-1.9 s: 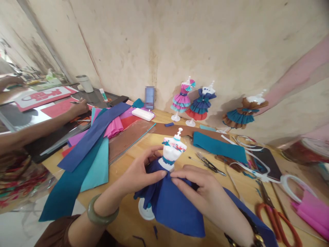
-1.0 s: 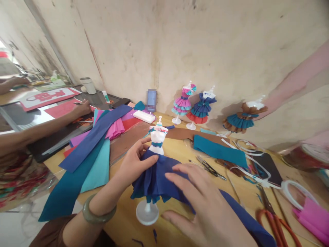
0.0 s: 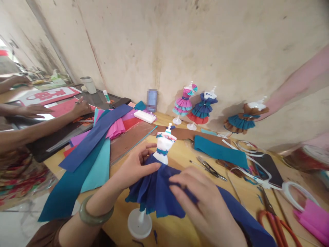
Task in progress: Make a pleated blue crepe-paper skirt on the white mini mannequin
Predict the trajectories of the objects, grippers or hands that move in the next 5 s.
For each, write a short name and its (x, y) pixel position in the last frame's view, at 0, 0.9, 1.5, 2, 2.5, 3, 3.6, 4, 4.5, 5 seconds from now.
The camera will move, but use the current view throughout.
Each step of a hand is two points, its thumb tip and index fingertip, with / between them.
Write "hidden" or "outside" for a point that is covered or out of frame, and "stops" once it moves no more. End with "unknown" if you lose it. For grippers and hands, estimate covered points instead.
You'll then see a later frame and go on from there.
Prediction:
white mini mannequin: (160, 159) (166, 168) (166, 167) (165, 167) (167, 167) (166, 164) (168, 165) (169, 165) (170, 166) (172, 167)
blue crepe-paper strip: (166, 189) (173, 201) (172, 200) (170, 202) (171, 203) (170, 200) (172, 200) (175, 203) stops
left hand: (162, 165)/(160, 147) (167, 179)/(163, 155) (166, 178)/(163, 153) (166, 176)/(164, 153) (167, 176)/(164, 153) (167, 172)/(156, 155) (166, 172)/(163, 178) (167, 181)/(169, 174) (169, 182)/(171, 174) (168, 178)/(172, 176)
right hand: (171, 187)/(167, 183) (172, 178)/(166, 171) (173, 183)/(171, 178) (173, 184)/(165, 185) (173, 181)/(171, 184) (170, 186)/(173, 190) (171, 180)/(175, 187) (172, 180)/(174, 187) (177, 179)/(173, 181) (176, 179)/(178, 182)

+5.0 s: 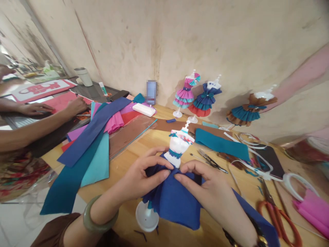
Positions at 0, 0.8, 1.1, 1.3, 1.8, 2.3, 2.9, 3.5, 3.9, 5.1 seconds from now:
white mini mannequin: (172, 161) (173, 162) (174, 162) (174, 163) (170, 165) (171, 167) (181, 146) (200, 149) (210, 152) (198, 143)
blue crepe-paper strip: (177, 199) (180, 201) (180, 201) (179, 201) (176, 205) (180, 205) (186, 170) (204, 171) (212, 170) (201, 168)
left hand: (169, 172)/(173, 170) (170, 174)/(172, 172) (170, 174)/(168, 159) (170, 174)/(167, 142) (175, 173)/(161, 133) (175, 176)/(165, 135) (191, 151)/(176, 127) (208, 153)/(197, 132) (216, 157)/(206, 134) (205, 153)/(199, 124)
right hand: (177, 173)/(179, 176) (178, 172)/(180, 176) (180, 171)/(183, 176) (180, 171)/(185, 176) (179, 174)/(182, 177) (179, 174)/(181, 174) (205, 185)/(189, 173) (213, 201)/(198, 187) (211, 196)/(199, 184) (198, 154)/(208, 133)

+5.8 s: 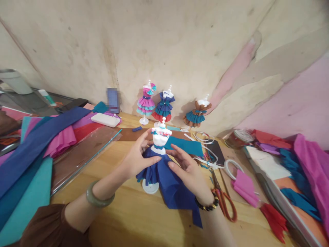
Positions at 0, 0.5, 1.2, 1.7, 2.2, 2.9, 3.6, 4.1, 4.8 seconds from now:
blue crepe-paper strip: (170, 183) (171, 179) (168, 181) (167, 181) (166, 181) (162, 180) (163, 182) (166, 183) (166, 183)
left hand: (161, 158)/(152, 130) (162, 160)/(152, 129) (160, 159)/(154, 132) (161, 160)/(156, 133) (161, 160)/(155, 133) (160, 158)/(155, 138) (160, 164)/(160, 158) (160, 170)/(162, 159) (159, 169)/(163, 160)
right hand: (168, 163)/(170, 145) (168, 162)/(170, 162) (165, 165)/(161, 166) (165, 164)/(160, 165) (167, 163)/(163, 164) (163, 165)/(166, 163) (164, 166)/(167, 165) (168, 166)/(167, 167) (168, 164)/(168, 164)

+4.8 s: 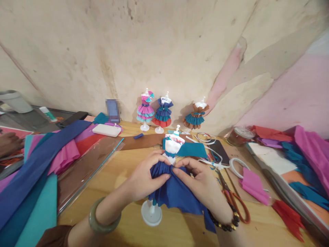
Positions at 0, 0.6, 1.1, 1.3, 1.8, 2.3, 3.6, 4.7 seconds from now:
white mini mannequin: (169, 160) (169, 161) (167, 164) (164, 162) (155, 153) (151, 150) (162, 164) (163, 162)
blue crepe-paper strip: (175, 190) (176, 190) (172, 193) (171, 190) (159, 175) (156, 171) (169, 191) (170, 190)
left hand: (166, 176)/(169, 166) (170, 173)/(165, 148) (171, 168)/(156, 138) (168, 166)/(153, 137) (160, 155)/(147, 135) (156, 151)/(143, 134) (166, 173)/(159, 140) (165, 168)/(159, 137)
right hand: (174, 169)/(174, 170) (175, 168)/(176, 170) (173, 171)/(173, 173) (173, 169)/(175, 166) (170, 188)/(160, 186) (158, 199)/(149, 198) (173, 172)/(173, 174) (169, 172)/(165, 172)

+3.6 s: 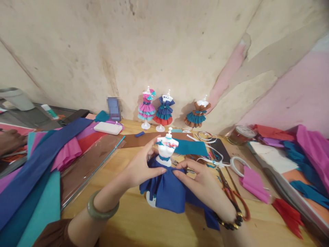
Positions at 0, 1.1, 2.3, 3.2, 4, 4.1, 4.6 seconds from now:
white mini mannequin: (163, 162) (165, 160) (165, 157) (167, 157) (171, 149) (169, 148) (170, 153)
blue crepe-paper strip: (170, 188) (171, 187) (170, 181) (174, 184) (173, 173) (170, 173) (173, 179)
left hand: (168, 170)/(160, 138) (166, 165)/(160, 135) (169, 164)/(159, 136) (171, 164)/(162, 137) (174, 155)/(172, 129) (172, 154)/(171, 130) (173, 158)/(172, 133)
right hand: (175, 169)/(175, 172) (171, 169)/(166, 169) (172, 162)/(173, 167) (177, 168)/(177, 166) (178, 160)/(179, 162) (176, 158)/(176, 160) (180, 161)/(177, 163)

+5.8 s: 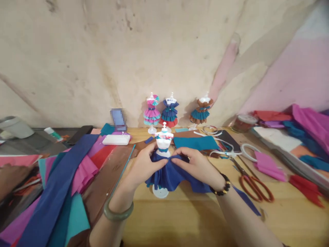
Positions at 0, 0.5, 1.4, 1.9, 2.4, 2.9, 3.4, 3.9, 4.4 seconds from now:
white mini mannequin: (163, 154) (174, 152) (173, 154) (173, 154) (170, 155) (158, 147) (157, 147) (160, 150) (157, 148)
blue crepe-paper strip: (172, 174) (186, 176) (183, 178) (183, 178) (180, 180) (166, 168) (161, 169) (167, 177) (161, 169)
left hand: (169, 159)/(170, 145) (177, 159)/(174, 147) (176, 162)/(176, 151) (179, 161)/(177, 150) (177, 160)/(174, 152) (166, 149)/(163, 144) (164, 149)/(161, 144) (168, 153)/(165, 139) (165, 150)/(162, 141)
right hand: (175, 159)/(175, 160) (181, 160)/(180, 161) (181, 161)/(183, 162) (181, 158)/(183, 161) (180, 161)/(181, 159) (186, 167)/(172, 164) (171, 183)/(165, 185) (179, 175)/(176, 171) (170, 182)/(162, 180)

